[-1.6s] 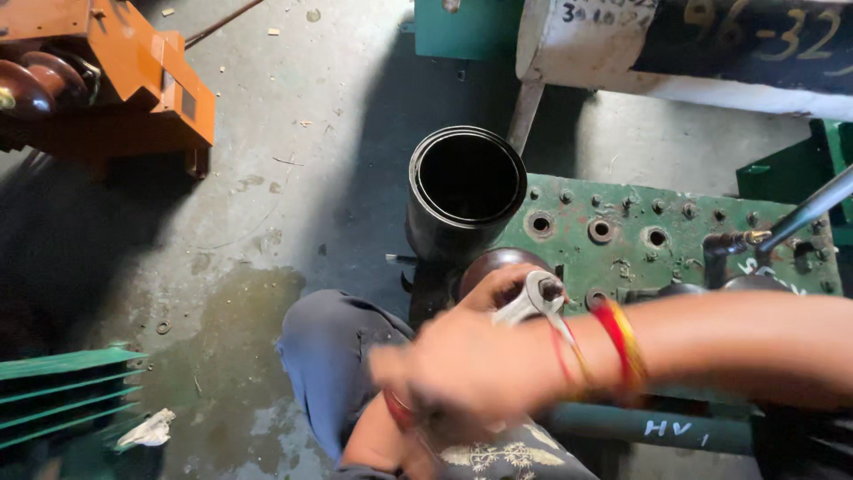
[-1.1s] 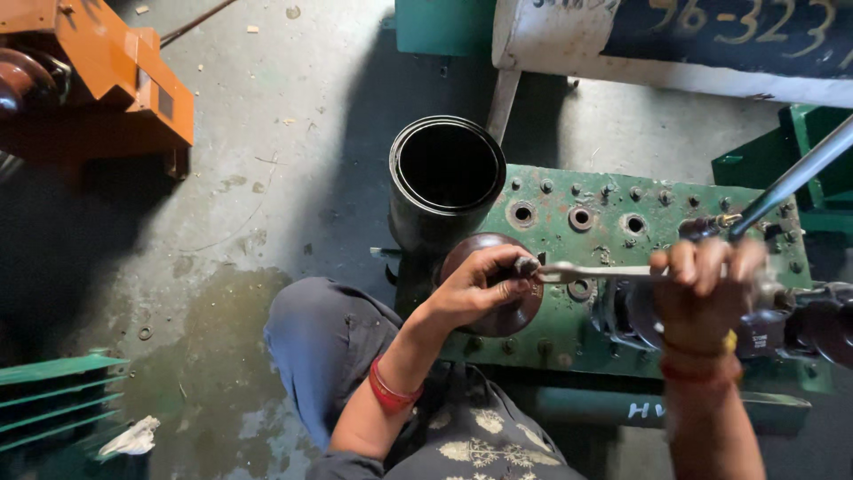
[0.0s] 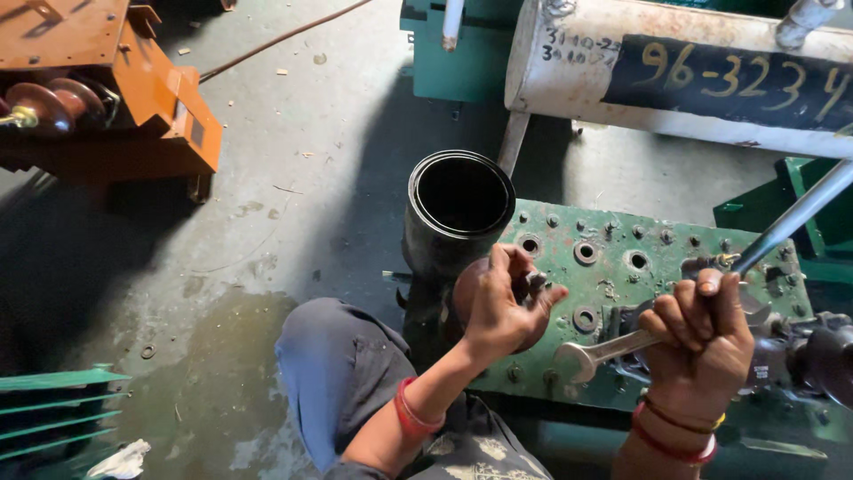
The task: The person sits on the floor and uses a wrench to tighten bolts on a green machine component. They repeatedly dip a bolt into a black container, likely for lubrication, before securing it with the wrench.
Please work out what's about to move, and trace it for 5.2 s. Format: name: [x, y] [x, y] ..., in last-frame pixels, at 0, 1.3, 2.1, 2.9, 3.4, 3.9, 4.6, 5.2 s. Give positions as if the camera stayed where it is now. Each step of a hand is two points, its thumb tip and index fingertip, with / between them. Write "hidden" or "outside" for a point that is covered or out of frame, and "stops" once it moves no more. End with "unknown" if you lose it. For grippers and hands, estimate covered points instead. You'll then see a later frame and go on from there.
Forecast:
steel open-ended wrench: [660, 336] [661, 345] [646, 329] [651, 327] [652, 324] [653, 329] [646, 326] [642, 330]
left hand: [559, 292]/[527, 269] [540, 292]/[538, 275] [569, 288]/[546, 268] [544, 301]/[529, 280] [546, 299]/[533, 277] [546, 301]/[538, 279] [556, 295]/[542, 276] [558, 296]/[537, 281]
right hand: [748, 276]/[719, 307] [729, 287]/[704, 308] [698, 273]/[677, 293] [701, 273]/[684, 292] [703, 270]/[685, 287] [706, 274]/[688, 292] [692, 273]/[676, 291] [688, 277]/[673, 294]

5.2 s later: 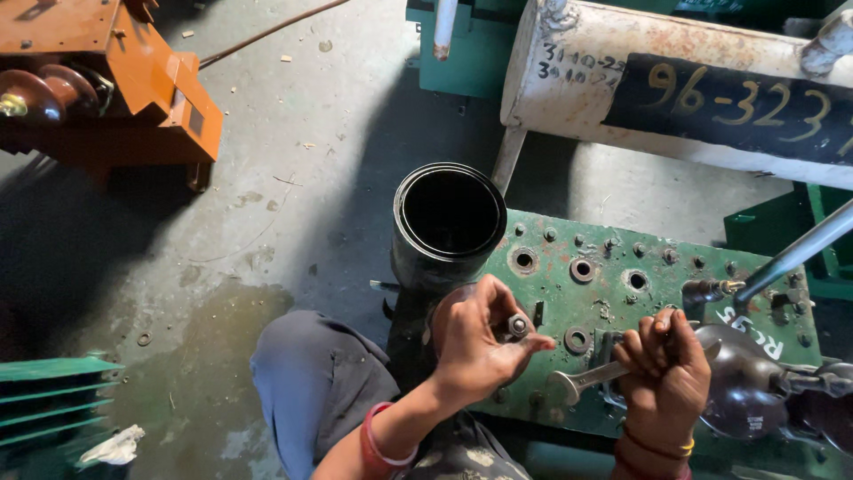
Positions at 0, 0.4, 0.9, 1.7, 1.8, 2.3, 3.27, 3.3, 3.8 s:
steel open-ended wrench: [632, 367] [639, 371] [641, 374] [640, 377] [640, 376] [641, 388] [620, 354] [621, 356] [532, 438]
left hand: [543, 331]/[522, 312] [542, 334]/[531, 321] [533, 341]/[542, 319] [562, 334]/[522, 314] [558, 329]/[521, 316] [455, 153]/[473, 176] [522, 329]/[513, 318] [521, 330]/[513, 317] [519, 342]/[518, 325]
right hand: [684, 314]/[667, 331] [691, 320]/[673, 339] [696, 326]/[677, 343] [694, 325]/[675, 344] [696, 326]/[677, 344] [710, 340]/[687, 358] [738, 331]/[689, 350] [740, 334]/[691, 353] [533, 443]/[523, 452]

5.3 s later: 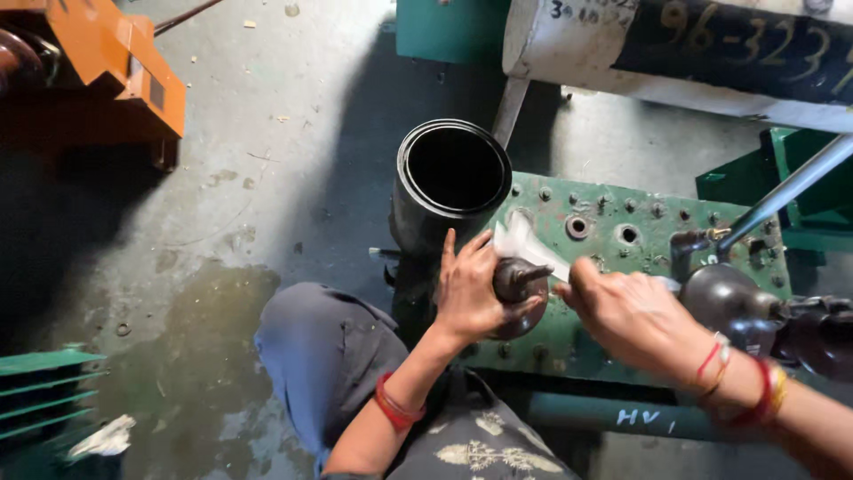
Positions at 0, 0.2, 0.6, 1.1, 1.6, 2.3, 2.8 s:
steel open-ended wrench: [580, 276] [798, 269] [731, 270] [659, 271] [604, 272] [548, 279] [700, 299]
left hand: [539, 302]/[517, 246] [540, 307]/[507, 249] [538, 311]/[503, 253] [522, 311]/[454, 236] [520, 310]/[457, 239] [527, 308]/[472, 235] [542, 282]/[526, 246]
right hand: [583, 290]/[599, 281] [660, 275]/[657, 267] [603, 298]/[621, 298] [634, 280]/[639, 266] [591, 284]/[613, 279] [565, 286]/[582, 283] [680, 308]/[666, 319]

